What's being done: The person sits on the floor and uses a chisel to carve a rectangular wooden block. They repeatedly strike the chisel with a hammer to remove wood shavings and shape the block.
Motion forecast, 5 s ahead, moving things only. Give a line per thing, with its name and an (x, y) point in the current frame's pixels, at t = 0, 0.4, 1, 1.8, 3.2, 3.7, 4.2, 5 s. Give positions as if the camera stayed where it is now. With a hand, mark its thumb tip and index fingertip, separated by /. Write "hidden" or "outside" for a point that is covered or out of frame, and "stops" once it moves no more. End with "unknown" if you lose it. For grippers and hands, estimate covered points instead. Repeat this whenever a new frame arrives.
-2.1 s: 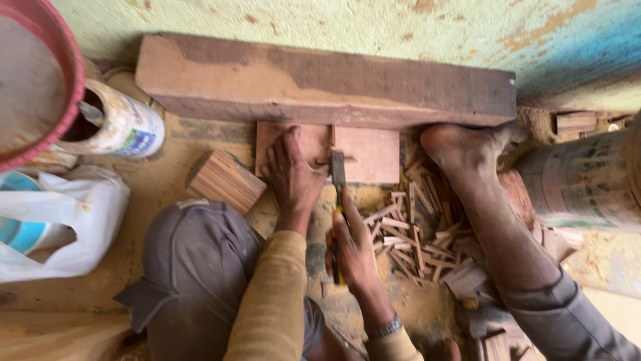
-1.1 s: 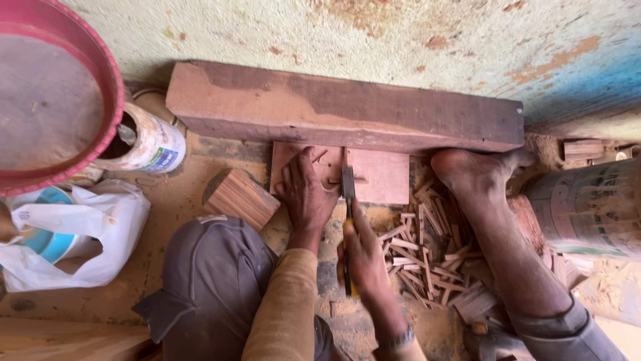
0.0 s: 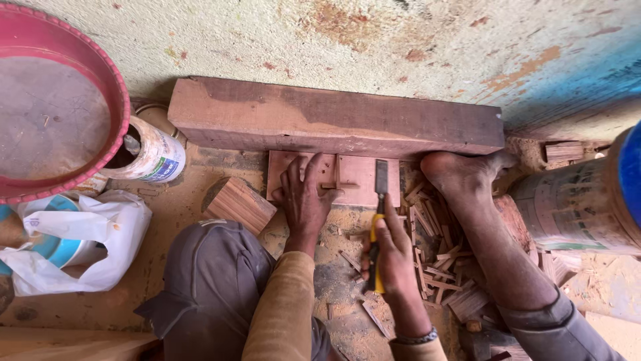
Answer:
chisel with yellow and black handle: (380, 225) (398, 234) (373, 238) (373, 238) (341, 241) (342, 237) (341, 233) (343, 219)
left hand: (339, 194)/(317, 152) (339, 182)/(328, 180) (342, 195)/(325, 166) (346, 191)/(322, 176) (329, 188)/(316, 157) (330, 190)/(314, 156) (330, 185)/(313, 160) (340, 177)/(314, 156)
right hand: (383, 222)/(386, 196) (399, 233)/(408, 205) (372, 237)/(379, 212) (372, 239)/(378, 213) (341, 239)/(350, 217) (341, 233)/(350, 211) (346, 229)/(350, 212) (346, 212)/(348, 191)

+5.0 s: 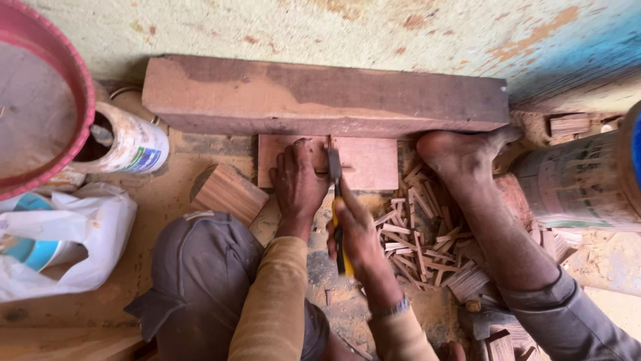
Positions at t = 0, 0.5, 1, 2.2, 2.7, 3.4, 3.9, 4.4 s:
chisel with yellow and black handle: (339, 210) (343, 209) (345, 219) (370, 236) (352, 236) (336, 233) (338, 228) (337, 221)
left hand: (334, 163)/(305, 142) (341, 171)/(304, 144) (345, 171)/(305, 145) (346, 181)/(315, 148) (334, 182)/(308, 141) (331, 178)/(303, 135) (317, 178)/(302, 133) (317, 171)/(302, 133)
right hand: (341, 202)/(343, 179) (345, 201)/(345, 181) (349, 214)/(349, 189) (373, 235)/(371, 207) (354, 230)/(355, 206) (334, 227)/(343, 204) (337, 223)/(345, 201) (337, 214)/(343, 192)

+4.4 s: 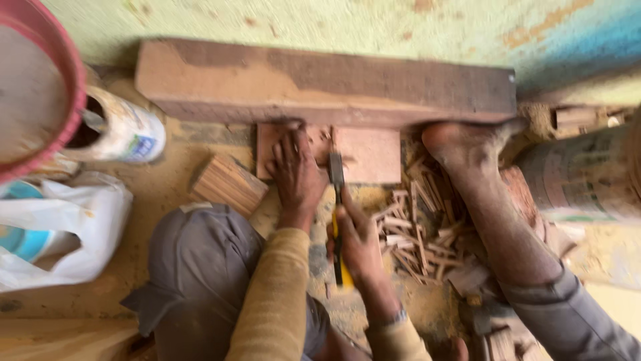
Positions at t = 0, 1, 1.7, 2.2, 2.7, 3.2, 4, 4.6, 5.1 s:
chisel with yellow and black handle: (339, 217) (337, 208) (337, 200) (393, 213) (357, 220) (340, 197) (340, 200) (377, 209) (420, 263)
thin wooden strip: (334, 140) (332, 138) (335, 141) (326, 147) (334, 149) (330, 145) (330, 139) (324, 147) (318, 133)
left hand: (318, 164)/(302, 125) (316, 161)/(301, 122) (326, 158)/(303, 131) (338, 160)/(325, 155) (346, 171)/(312, 152) (334, 173)/(312, 141) (341, 168)/(307, 136) (326, 163)/(316, 147) (304, 141)/(304, 135)
right hand: (339, 210)/(344, 187) (340, 199)/(343, 177) (337, 196)/(342, 173) (397, 209)/(402, 181) (358, 214)/(359, 189) (339, 188)/(344, 164) (342, 191)/(344, 169) (390, 206)/(384, 176) (428, 256)/(430, 226)

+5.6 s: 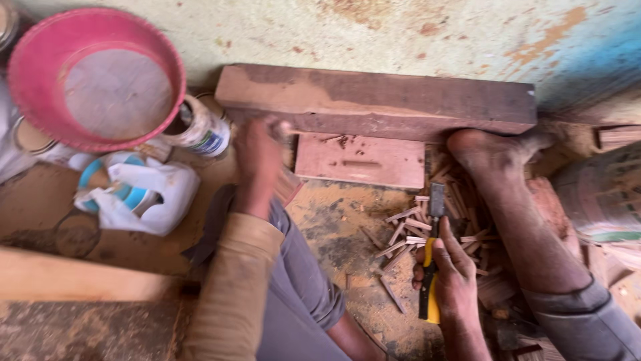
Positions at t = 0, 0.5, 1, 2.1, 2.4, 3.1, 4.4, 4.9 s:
chisel with yellow and black handle: (433, 250) (434, 252) (487, 252) (497, 247) (487, 245) (455, 244) (436, 244) (429, 245)
thin wooden strip: (296, 131) (276, 142) (257, 151) stops
thin wooden strip: hidden hidden hidden hidden (421, 229) (425, 179) (354, 149) (362, 151)
left hand: (278, 124)/(273, 117) (297, 204)/(274, 153) (279, 212)/(271, 193) (393, 247)/(409, 231) (417, 237)/(433, 210) (424, 187)/(436, 154) (359, 165)/(355, 164) (367, 169)/(363, 167)
right hand: (439, 242)/(445, 217) (440, 244)/(443, 215) (499, 250)/(510, 219) (507, 245)/(521, 219) (496, 241)/(509, 216) (460, 239)/(473, 216) (439, 238)/(451, 215) (430, 239)/(443, 217)

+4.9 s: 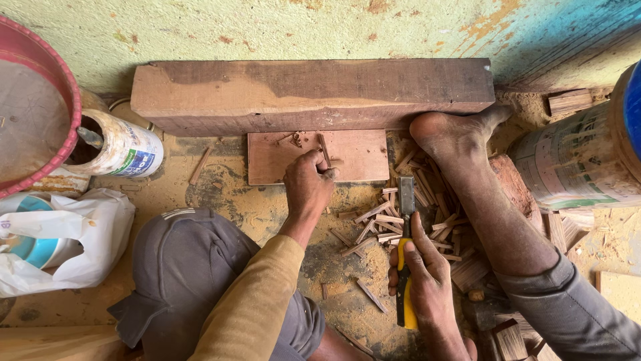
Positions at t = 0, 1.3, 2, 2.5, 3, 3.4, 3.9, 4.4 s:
chisel with yellow and black handle: (407, 250) (363, 239) (339, 229) (329, 224) (330, 221) (332, 228) (329, 225) (327, 218)
left hand: (331, 171)/(327, 169) (331, 172)/(310, 153) (317, 174)/(298, 143) (313, 173)/(298, 143) (311, 171)/(295, 143) (320, 172)/(295, 142) (318, 169)/(295, 139) (314, 172)/(293, 141)
right hand: (408, 245)/(417, 217) (356, 244)/(370, 210) (334, 228)/(345, 202) (324, 221)/(339, 198) (325, 215)/(335, 193) (328, 226)/(341, 196) (328, 220)/(338, 195) (326, 212)/(336, 189)

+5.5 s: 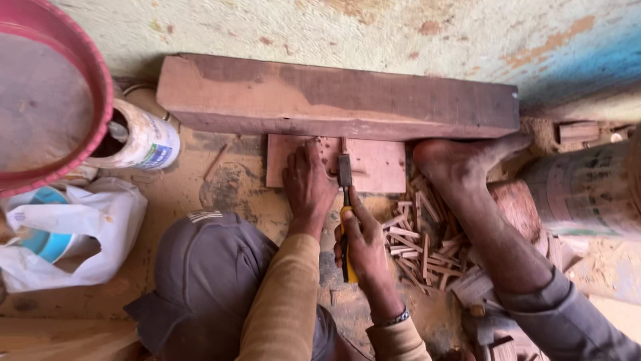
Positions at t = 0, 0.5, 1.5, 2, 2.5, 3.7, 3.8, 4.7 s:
chisel with yellow and black handle: (348, 216) (347, 210) (399, 235) (385, 235) (369, 241) (351, 231) (350, 228) (350, 221)
left hand: (329, 174)/(313, 144) (328, 175)/(313, 145) (341, 170)/(336, 169) (357, 178)/(346, 173) (347, 183)/(328, 164) (332, 178)/(323, 152) stops
right hand: (346, 214)/(354, 190) (345, 204)/(353, 182) (405, 233)/(409, 203) (389, 233)/(392, 204) (367, 241)/(371, 211) (352, 223)/(354, 200) (349, 224)/(356, 201) (349, 214)/(355, 191)

